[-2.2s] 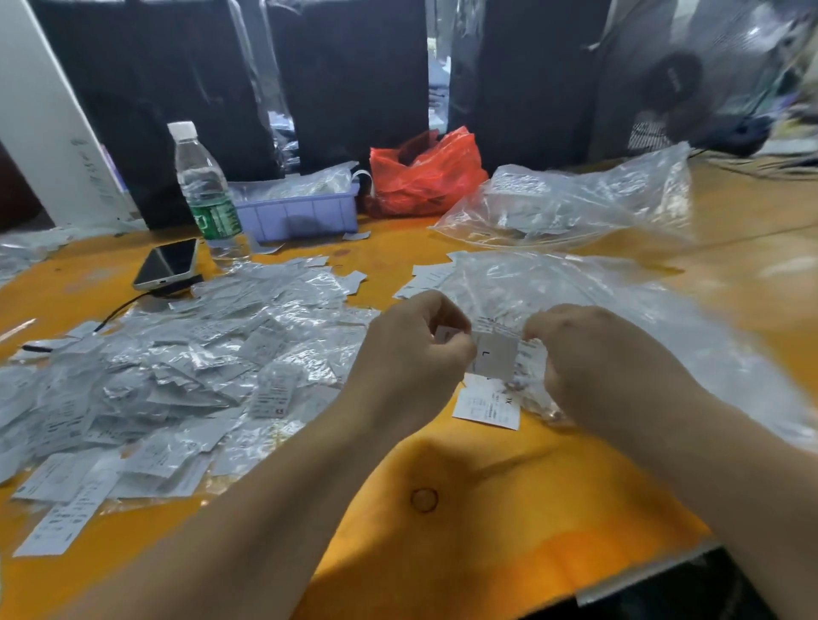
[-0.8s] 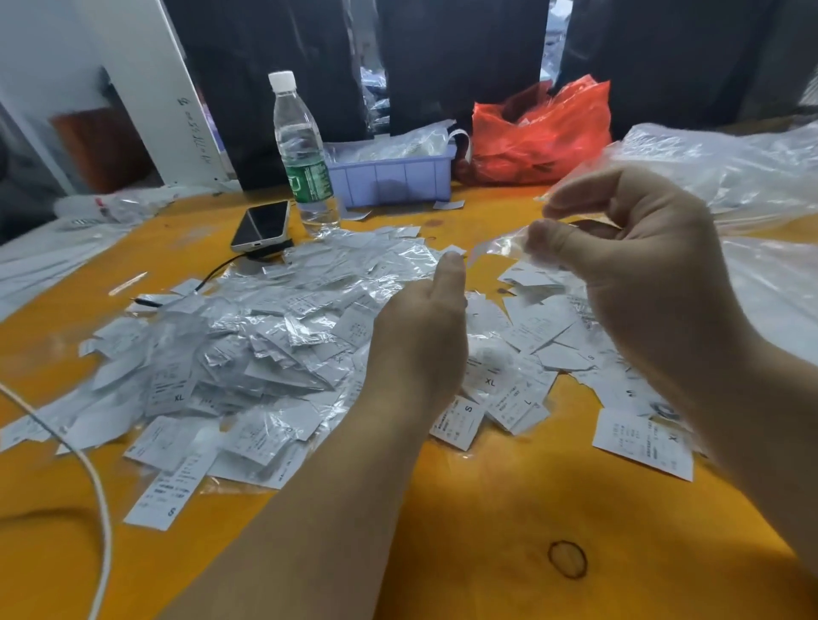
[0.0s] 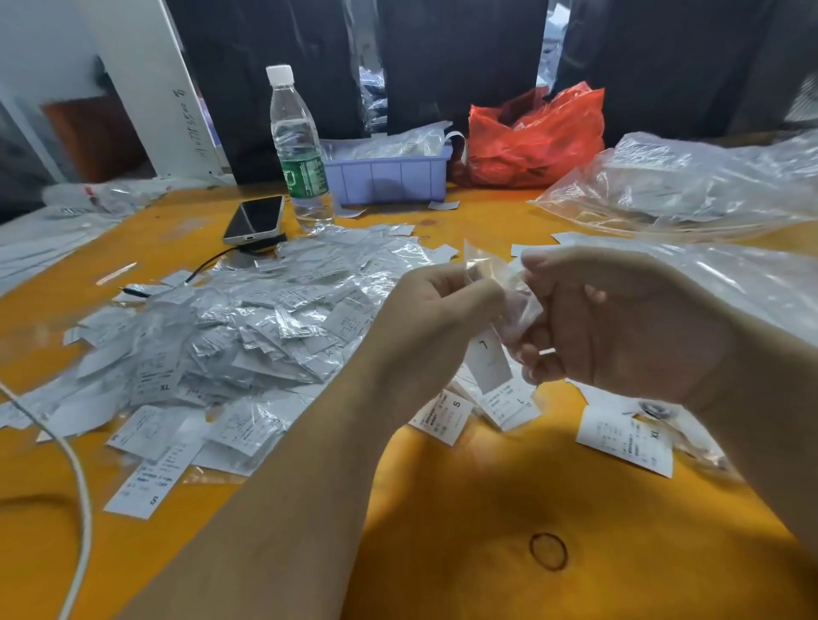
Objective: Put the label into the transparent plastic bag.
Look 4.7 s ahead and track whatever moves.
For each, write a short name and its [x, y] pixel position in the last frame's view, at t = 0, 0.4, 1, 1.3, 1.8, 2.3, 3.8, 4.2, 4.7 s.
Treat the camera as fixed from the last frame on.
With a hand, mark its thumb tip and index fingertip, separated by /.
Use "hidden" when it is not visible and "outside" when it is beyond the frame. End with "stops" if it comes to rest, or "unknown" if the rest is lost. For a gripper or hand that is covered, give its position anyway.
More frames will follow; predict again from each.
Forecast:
white paper label, size L: [486, 358] [479, 271] [492, 287] [484, 279] [479, 279] [477, 278] [509, 258] [512, 252] [540, 248]
small transparent plastic bag: [511, 291] [547, 223] [535, 259] [535, 253] [539, 240] [539, 232] [535, 246] [525, 250] [540, 248]
left hand: [507, 305]/[520, 330] [473, 283]/[459, 254] [495, 295]/[486, 259] [479, 287]/[474, 253] [477, 289]/[468, 255] [474, 287]/[464, 254] [465, 276]/[483, 270] [474, 266]/[470, 260] [492, 274]/[497, 272]
right hand: [517, 282]/[504, 325] [539, 247]/[538, 263] [529, 250]/[525, 268] [532, 248]/[525, 270] [524, 256]/[520, 270] [526, 258]/[516, 268] [515, 263]/[525, 289] [525, 257]/[518, 269] [503, 282]/[496, 282]

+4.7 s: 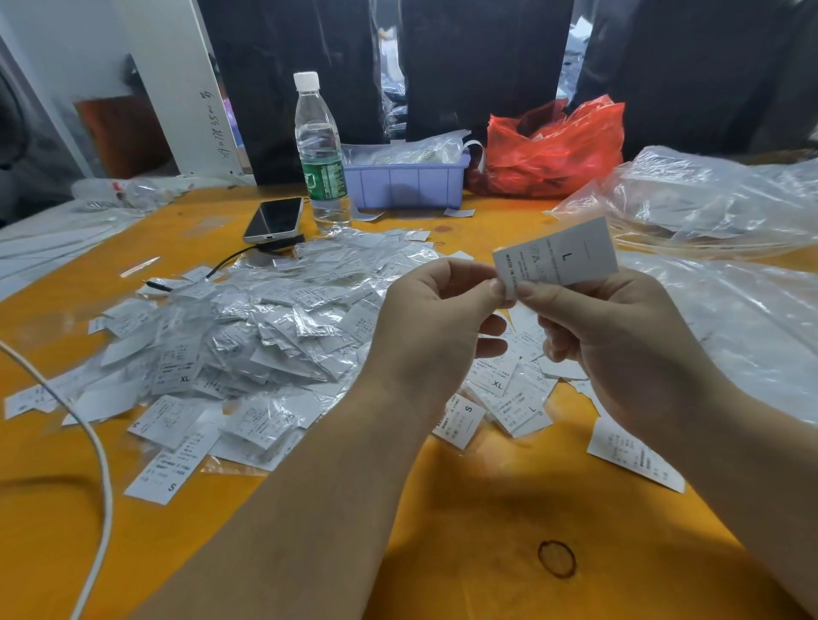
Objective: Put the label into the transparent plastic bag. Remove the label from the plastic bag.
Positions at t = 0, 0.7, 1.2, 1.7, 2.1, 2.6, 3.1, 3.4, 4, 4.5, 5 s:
white paper label, size L: [556, 258] [555, 278] hidden hidden hidden hidden hidden hidden hidden hidden hidden
small transparent plastic bag: [556, 258] [555, 278] hidden hidden hidden hidden hidden hidden hidden hidden hidden
white paper label, size S: hidden hidden hidden hidden hidden [520, 335] [535, 317] [548, 334] [586, 374] [556, 341] [431, 271]
small transparent plastic bag: hidden hidden hidden hidden hidden hidden hidden hidden hidden [631, 327] [478, 305]
left hand: [507, 281]/[512, 279] [500, 297]/[518, 297] [412, 317]/[404, 310] [522, 355]/[517, 341] [482, 355]/[509, 344] [486, 343]/[486, 340] [508, 309]/[515, 313] [569, 355]/[572, 348] [592, 384]/[602, 356] [565, 347]/[558, 311] [435, 297]/[435, 237]
right hand: [518, 290]/[510, 289] [507, 320]/[484, 307] [535, 337]/[514, 299] [526, 354]/[511, 324] [527, 345]/[509, 311] [529, 328]/[523, 332] [503, 337]/[510, 280] [527, 315]/[532, 259] [696, 413]/[696, 404] [658, 349]/[633, 311] [491, 281]/[503, 229]

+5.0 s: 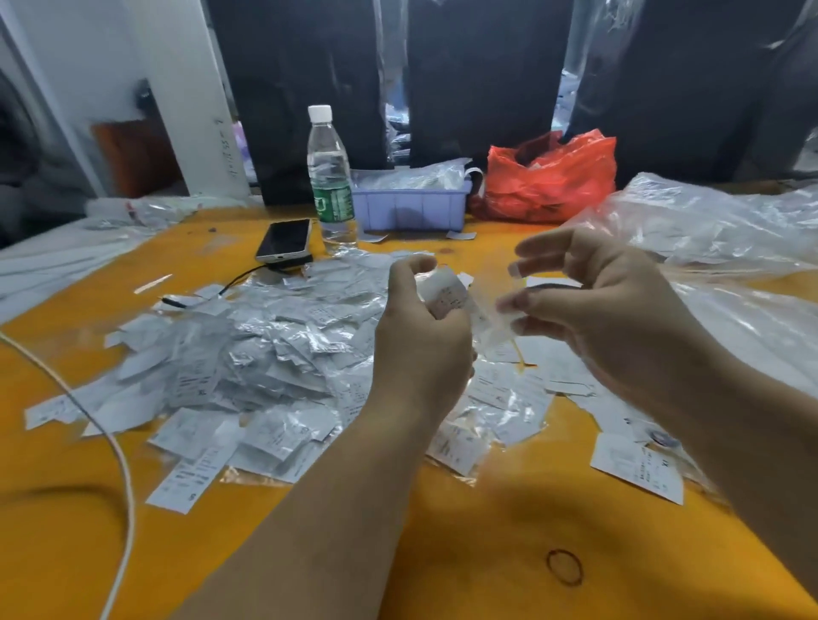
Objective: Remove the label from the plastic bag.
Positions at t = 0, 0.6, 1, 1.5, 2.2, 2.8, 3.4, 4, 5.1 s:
small transparent plastic bag: [489, 326] [521, 321] [523, 309] [553, 376] [517, 345] [497, 337] [524, 353] [521, 354] [535, 344]
left hand: [449, 318]/[449, 262] [517, 274]/[532, 329] [507, 313]/[514, 331] [536, 346]/[519, 362] [504, 312]/[507, 339] [485, 296]/[484, 329] [530, 321]/[522, 356] [522, 313]/[508, 352] [537, 316]/[519, 337]
right hand: [503, 304]/[514, 256] [525, 320]/[539, 272] [554, 319]/[551, 273] [502, 329]/[501, 310] [527, 354]/[510, 325] [564, 358]/[551, 367] [541, 314]/[529, 328] [532, 348]/[521, 344] [541, 328]/[516, 310]

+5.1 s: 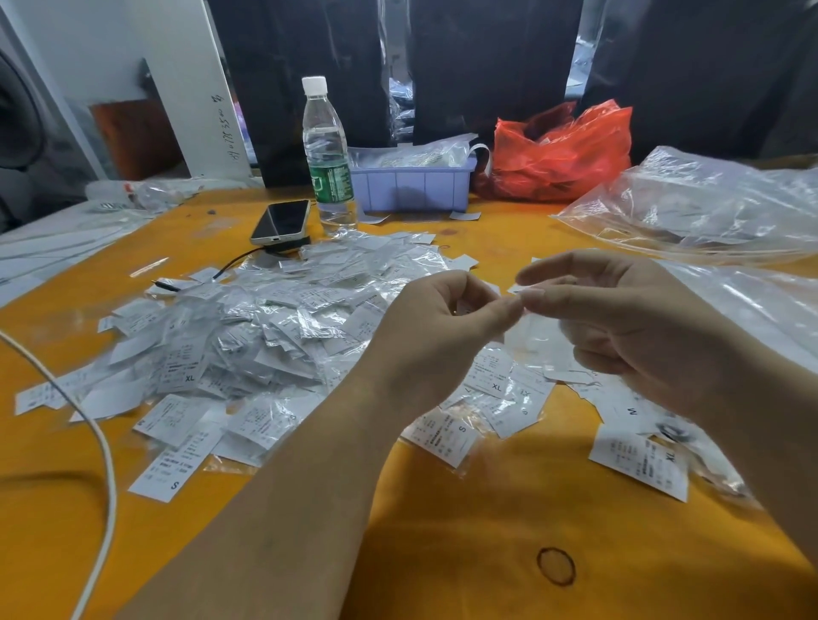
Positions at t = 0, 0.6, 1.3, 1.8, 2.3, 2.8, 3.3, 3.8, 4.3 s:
white paper label, size S: hidden [457, 288] [481, 276] [478, 271] [492, 279] [494, 275] [500, 279] [521, 310] [556, 322]
small transparent plastic bag: [527, 327] [519, 334] [526, 338] [516, 333] [525, 342] [525, 349] [523, 341] [527, 338] [557, 330]
left hand: [529, 297]/[510, 320] [503, 292]/[496, 282] [481, 297]/[471, 238] [483, 288]/[464, 238] [502, 298]/[473, 244] [486, 278]/[496, 295] [491, 280]/[499, 292] [491, 269]/[508, 261] [511, 283]/[530, 285]
right hand: [531, 309]/[508, 290] [524, 331]/[515, 329] [516, 327]/[513, 328] [520, 324]/[524, 334] [519, 327]/[518, 332] [521, 330]/[522, 335] [526, 308]/[530, 328] [524, 310]/[517, 318] [529, 305]/[528, 317]

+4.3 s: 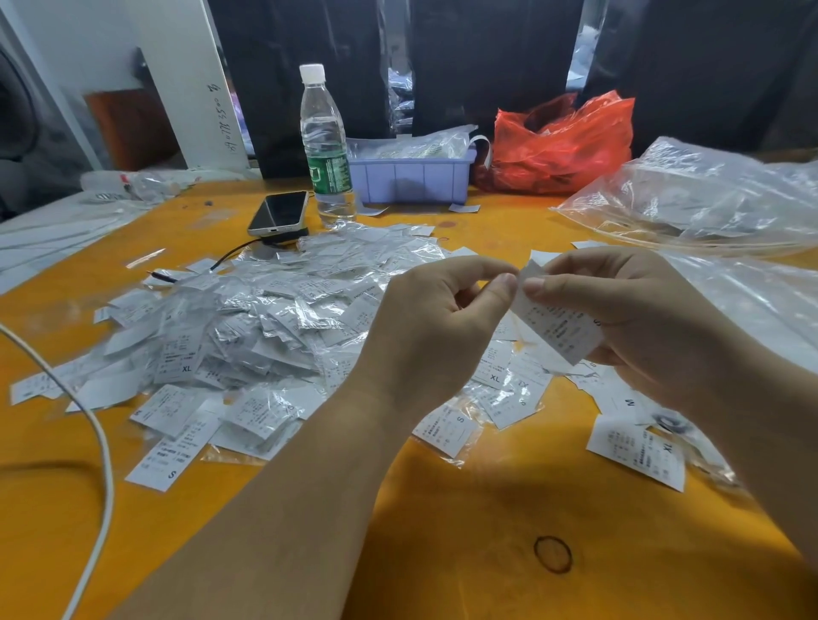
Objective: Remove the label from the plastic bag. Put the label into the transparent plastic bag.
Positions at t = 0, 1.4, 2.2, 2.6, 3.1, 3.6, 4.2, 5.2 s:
white printed paper label, size L: hidden hidden [508, 309] [505, 294] [500, 278] [490, 278] hidden [488, 261]
small transparent plastic bag: hidden hidden hidden hidden [570, 306] [534, 310] [539, 314] [547, 319]
left hand: [510, 273]/[529, 274] [487, 331]/[475, 305] [494, 297]/[504, 307] [521, 296]/[507, 279] [480, 273]/[490, 281] [475, 296]/[509, 309] [526, 296]/[511, 307] [461, 281]/[495, 273]
right hand: [528, 294]/[527, 307] [541, 361]/[554, 363] [521, 290]/[513, 308] [538, 280]/[529, 294] [553, 283]/[526, 261] [517, 365]/[485, 288] [524, 293]/[509, 302] [531, 298]/[511, 314]

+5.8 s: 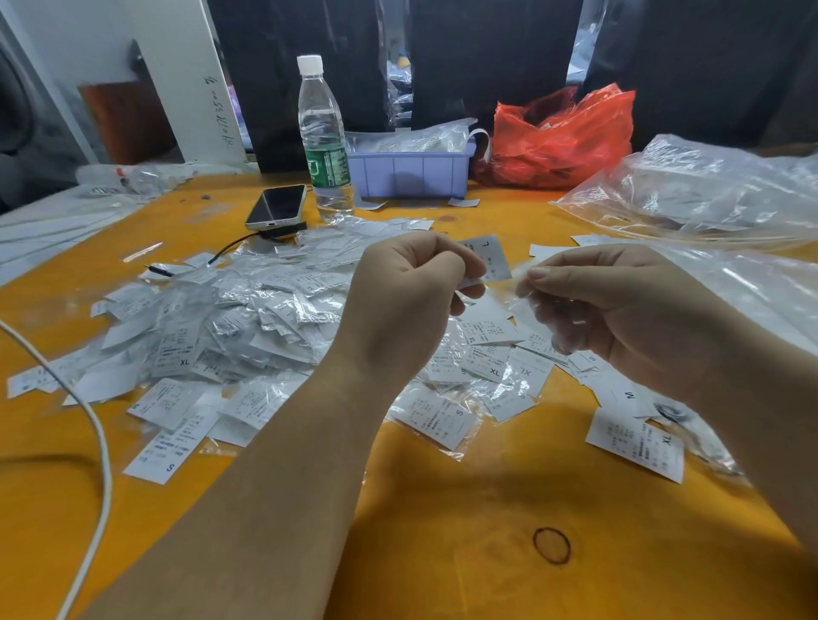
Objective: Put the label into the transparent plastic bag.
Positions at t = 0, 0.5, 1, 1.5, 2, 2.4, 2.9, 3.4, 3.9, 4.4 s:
white printed paper label, size L: [481, 261] [493, 277] [492, 288] [496, 298] [498, 305] [498, 302] [504, 317] [500, 237] [515, 224] [520, 226]
small transparent plastic bag: [550, 311] [556, 313] [557, 315] [561, 317] [558, 329] [552, 329] [546, 343] [538, 324] [541, 316] [539, 315]
left hand: [449, 277]/[486, 280] [460, 289]/[497, 276] [488, 279]/[500, 277] [499, 277]/[508, 288] [501, 279]/[514, 286] [494, 275]/[513, 274] [502, 282]/[520, 281] [506, 289]/[510, 301] [516, 287]/[512, 303] [527, 283]/[515, 296]
right hand: [530, 284]/[513, 305] [522, 283]/[514, 305] [519, 270]/[510, 297] [523, 281]/[518, 316] [522, 315]/[527, 340] [526, 310]/[510, 331] [525, 332]/[518, 358] [526, 290]/[508, 308] [528, 273]/[509, 290] [529, 268]/[521, 285]

